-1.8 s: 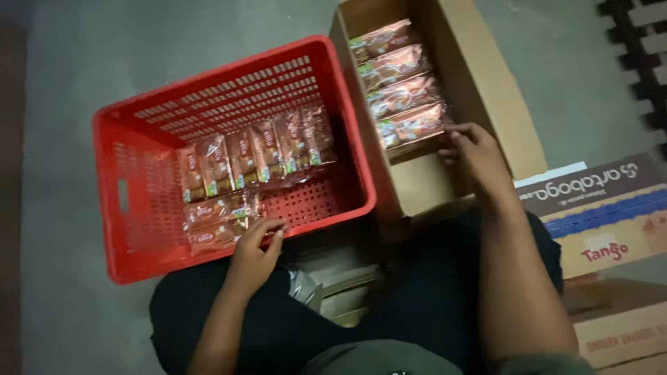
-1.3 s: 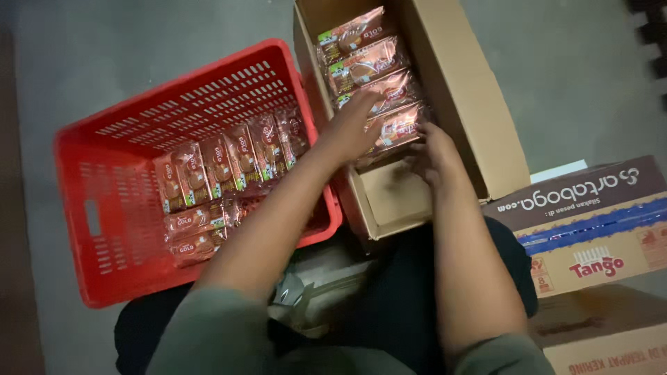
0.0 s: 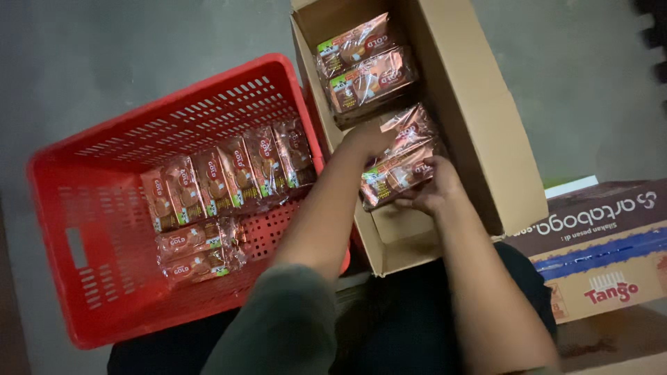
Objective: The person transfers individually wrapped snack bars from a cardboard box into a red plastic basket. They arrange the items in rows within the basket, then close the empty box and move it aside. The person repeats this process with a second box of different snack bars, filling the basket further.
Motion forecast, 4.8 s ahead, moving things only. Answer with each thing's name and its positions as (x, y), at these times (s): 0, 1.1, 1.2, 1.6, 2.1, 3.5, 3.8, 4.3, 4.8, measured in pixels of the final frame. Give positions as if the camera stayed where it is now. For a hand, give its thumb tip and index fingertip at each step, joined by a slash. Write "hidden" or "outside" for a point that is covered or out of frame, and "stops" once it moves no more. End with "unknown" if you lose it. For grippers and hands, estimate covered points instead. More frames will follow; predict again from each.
copper Gold snack bundle: (399, 156) (449, 119) (450, 116) (438, 121) (272, 202) (231, 239) (245, 241) (243, 235) (255, 237)
left hand: (398, 134)/(381, 127) (421, 94)/(403, 94) (415, 99)/(402, 97) (380, 147)/(377, 118) (247, 254)/(232, 223) (209, 263)/(218, 250) (204, 256)/(213, 234) (177, 263)/(210, 225) (187, 225)/(187, 222)
right hand: (425, 162)/(411, 168) (458, 145)/(491, 112) (461, 148)/(496, 112) (460, 156)/(480, 112) (311, 253)/(311, 181) (226, 220)/(213, 210) (262, 224)/(248, 211) (268, 210)/(279, 201) (290, 207)/(286, 224)

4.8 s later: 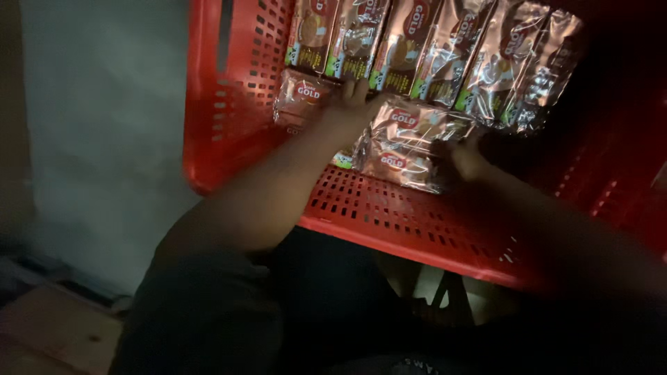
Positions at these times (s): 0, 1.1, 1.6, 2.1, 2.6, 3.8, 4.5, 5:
left hand: (388, 95)/(370, 82) (382, 113)/(381, 105) (387, 108)/(399, 92) (442, 249)/(450, 228) outside/(591, 369) outside outside outside
right hand: (462, 129)/(430, 141) (408, 178)/(402, 127) (467, 143)/(456, 117) outside (633, 332)/outside outside outside outside

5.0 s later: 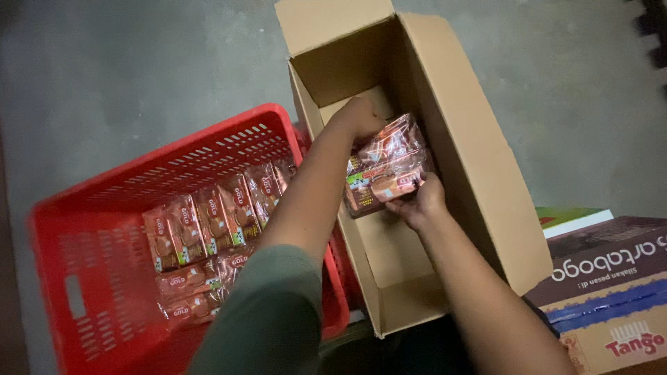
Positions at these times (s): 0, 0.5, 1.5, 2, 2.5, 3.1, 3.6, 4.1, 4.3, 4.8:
copper Gold snack bundle: (386, 165) (389, 166) (322, 234) (201, 327) (103, 249) (136, 227) (140, 222) (131, 228) (138, 225) (143, 230)
left hand: (383, 123)/(376, 121) (401, 137)/(378, 137) (250, 289)/(245, 262) outside/(130, 351) (60, 254)/(79, 272) (116, 238)/(100, 228) (128, 259)/(116, 221) (134, 234)/(116, 219) (138, 233)/(125, 215) (113, 287)/(119, 270)
right hand: (419, 165)/(406, 173) (410, 163)/(394, 176) (377, 256)/(388, 238) (266, 300)/(256, 283) (126, 264)/(124, 238) (146, 251)/(150, 213) (158, 247)/(161, 226) (133, 251)/(134, 224) (129, 250)/(142, 218) (173, 290)/(166, 281)

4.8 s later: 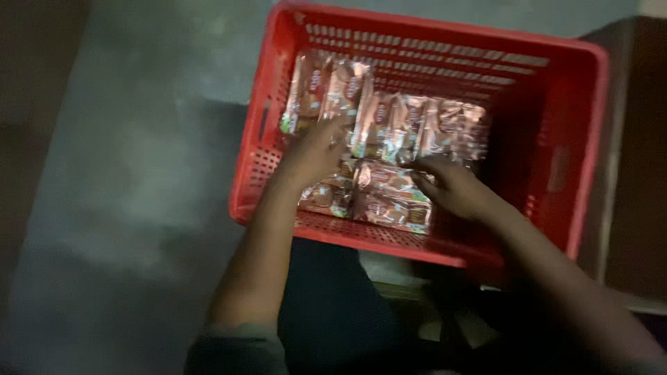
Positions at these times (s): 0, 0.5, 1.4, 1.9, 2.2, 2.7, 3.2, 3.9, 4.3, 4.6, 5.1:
long brown cardboard box with blue tape: (636, 167) (643, 170) (635, 154) (643, 152) (634, 141) (639, 155) (614, 176) (612, 180) (601, 187) (600, 182) (626, 161)
left hand: (346, 145)/(350, 131) (552, 304)/(562, 300) (633, 303)/(619, 271) (633, 261)/(615, 249) (636, 259)/(628, 233) (659, 192)/(661, 178) (663, 51)/(665, 18) outside outside/(663, 22) (641, 90)/(662, 51) outside
right hand: (416, 181)/(404, 168) outside outside outside (639, 292)/(658, 255) (646, 297)/(631, 281) outside outside/(652, 245) (657, 258)/(641, 242) (659, 260)/(643, 244) outside

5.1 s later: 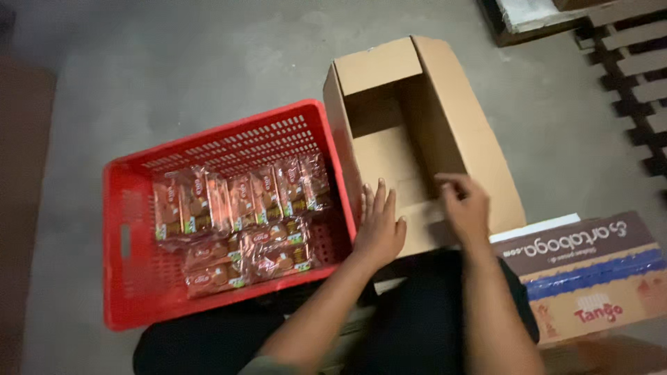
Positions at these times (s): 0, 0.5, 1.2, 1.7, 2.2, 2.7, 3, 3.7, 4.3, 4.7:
long brown cardboard box with blue tape: (412, 149) (415, 162) (401, 156) (417, 156) (396, 165) (396, 153) (397, 155) (448, 144) (520, 130) (497, 150)
left hand: (401, 220)/(391, 191) (409, 223)/(381, 188) (393, 223)/(381, 187) (388, 199)/(356, 184) (332, 189)/(340, 179) (390, 209)/(388, 192) (393, 210)/(354, 184) (421, 188)/(393, 158) (495, 173)/(465, 153) (474, 193)/(450, 173)
right hand: (446, 186)/(444, 177) (537, 217)/(549, 220) (457, 207)/(466, 184) (479, 193)/(496, 175) (458, 199)/(477, 186) (448, 192)/(457, 186) (450, 196)/(461, 191) (489, 181)/(509, 163) (552, 167)/(562, 153) (523, 181)/(537, 168)

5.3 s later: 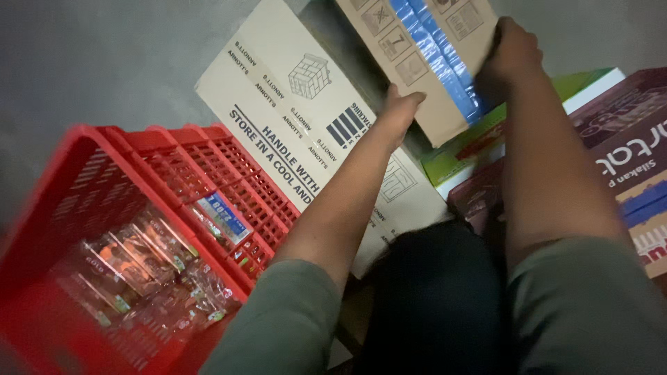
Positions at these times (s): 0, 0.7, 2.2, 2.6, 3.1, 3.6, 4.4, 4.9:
long brown cardboard box with blue tape: (427, 44) (364, 82) stops
Tango artaboga cardboard box: (604, 182) outside hidden (276, 257) (289, 228) (285, 189) (275, 254) (302, 190)
left hand: (422, 94)/(390, 86) (597, 147)/(581, 118) (498, 209)/(488, 146) (300, 234)/(292, 220) (307, 232)/(292, 216) (317, 193)/(286, 183) (370, 275)/(363, 238) (367, 246)/(364, 224)
right hand: (480, 61)/(493, 37) outside outside (379, 183)/(378, 137) (362, 173)/(359, 137) (349, 154)/(330, 121) (428, 171)/(430, 122) (404, 134)/(408, 128)

